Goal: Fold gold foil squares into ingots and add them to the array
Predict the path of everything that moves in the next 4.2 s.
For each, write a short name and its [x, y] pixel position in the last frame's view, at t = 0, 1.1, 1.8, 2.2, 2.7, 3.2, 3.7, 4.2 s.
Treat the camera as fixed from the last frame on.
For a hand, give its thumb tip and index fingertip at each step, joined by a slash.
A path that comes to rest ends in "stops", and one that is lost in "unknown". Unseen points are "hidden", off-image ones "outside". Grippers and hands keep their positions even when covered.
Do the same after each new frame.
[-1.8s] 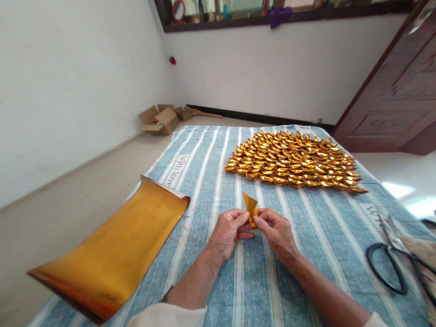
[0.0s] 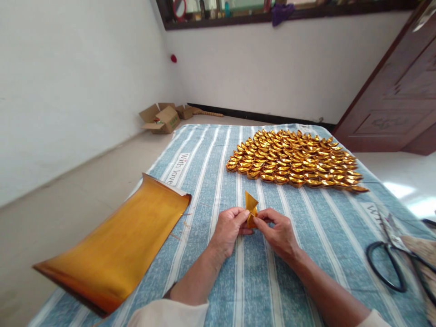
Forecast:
small folded gold foil piece: [251, 209] [255, 220] [251, 224] [251, 225] [251, 223] [250, 218] stops
left hand: [252, 210]/[252, 217] [251, 215]/[257, 216] [252, 221]/[251, 225] [249, 226]/[255, 224] [249, 224]/[253, 222] [248, 226]/[252, 221] [244, 226]/[251, 208] [247, 223]/[251, 210]
right hand: [256, 218]/[255, 223] [261, 218]/[253, 221] [257, 226]/[255, 232] [257, 229]/[256, 234] [255, 231]/[252, 232] [254, 226]/[250, 228] [254, 224]/[254, 229] [252, 223]/[254, 228]

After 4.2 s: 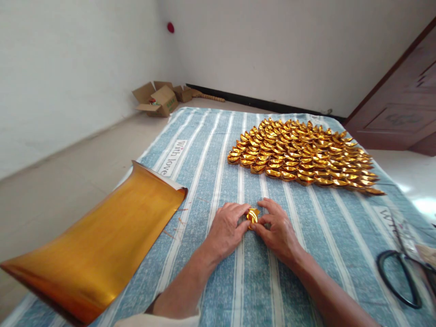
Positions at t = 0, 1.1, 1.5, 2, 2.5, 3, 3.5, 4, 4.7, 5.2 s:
right hand: [253, 222]/[255, 228] [255, 223]/[247, 215] stops

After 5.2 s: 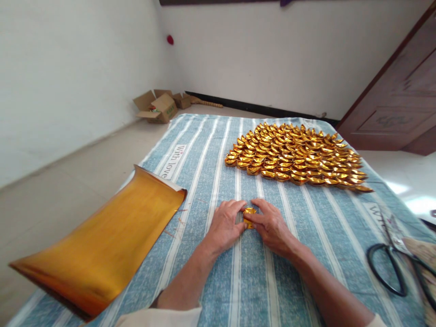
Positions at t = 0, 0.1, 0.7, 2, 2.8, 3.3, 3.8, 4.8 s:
left hand: [245, 224]/[248, 205] [245, 224]/[248, 204] [244, 224]/[247, 205] [243, 223]/[248, 206] [244, 215]/[246, 209] [246, 213]/[249, 212] [249, 219]/[253, 215] [250, 218]/[253, 215]
right hand: [253, 220]/[243, 218] [253, 220]/[243, 218] [250, 223]/[243, 218] [252, 224]/[243, 218] [253, 224]/[245, 214] [253, 222]/[250, 225] stops

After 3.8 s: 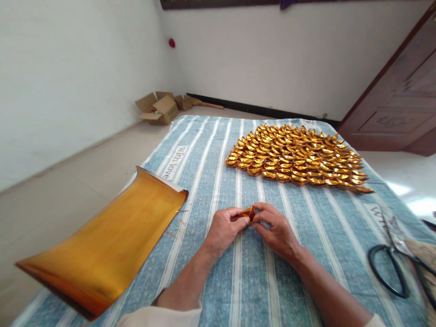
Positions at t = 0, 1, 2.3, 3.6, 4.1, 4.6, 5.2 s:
left hand: [250, 220]/[253, 216] [250, 219]/[253, 216] [253, 215]/[257, 220] [255, 217]/[250, 227] [249, 216]/[248, 222] [251, 215]/[250, 221] [248, 212]/[247, 214]
right hand: [254, 222]/[252, 226] [252, 223]/[250, 227] [255, 218]/[256, 226] [255, 218]/[249, 223] [256, 216]/[255, 210] [253, 219]/[254, 222] [255, 214]/[256, 216]

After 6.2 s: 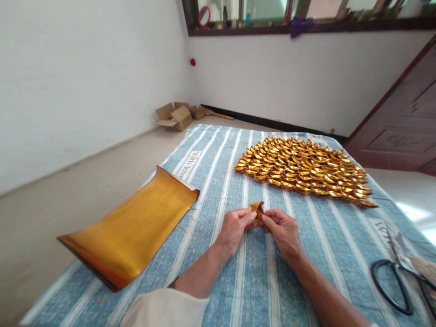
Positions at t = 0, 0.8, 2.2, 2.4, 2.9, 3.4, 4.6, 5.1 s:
left hand: [260, 213]/[262, 217] [257, 214]/[255, 217] [257, 217]/[261, 214] [257, 217]/[261, 213] [259, 217]/[261, 218] [260, 218]/[260, 221] [260, 217]/[262, 222] [260, 216]/[260, 226]
right hand: [261, 215]/[261, 217] [260, 221]/[256, 211] stops

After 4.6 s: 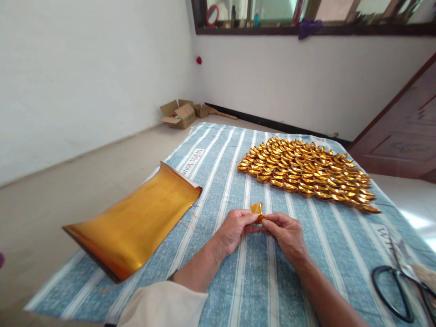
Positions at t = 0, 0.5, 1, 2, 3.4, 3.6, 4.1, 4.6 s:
left hand: [262, 216]/[263, 222] [262, 216]/[261, 226] [259, 219]/[261, 225] [260, 223]/[265, 222] [260, 217]/[260, 213] [261, 218]/[261, 214] [262, 218]/[263, 215] [263, 220]/[264, 218]
right hand: [262, 221]/[261, 220] [261, 222]/[262, 217] [263, 220]/[266, 206] [267, 218]/[263, 214] [264, 227]/[258, 215] [266, 225]/[267, 209] [267, 224]/[265, 215] [268, 224]/[264, 219]

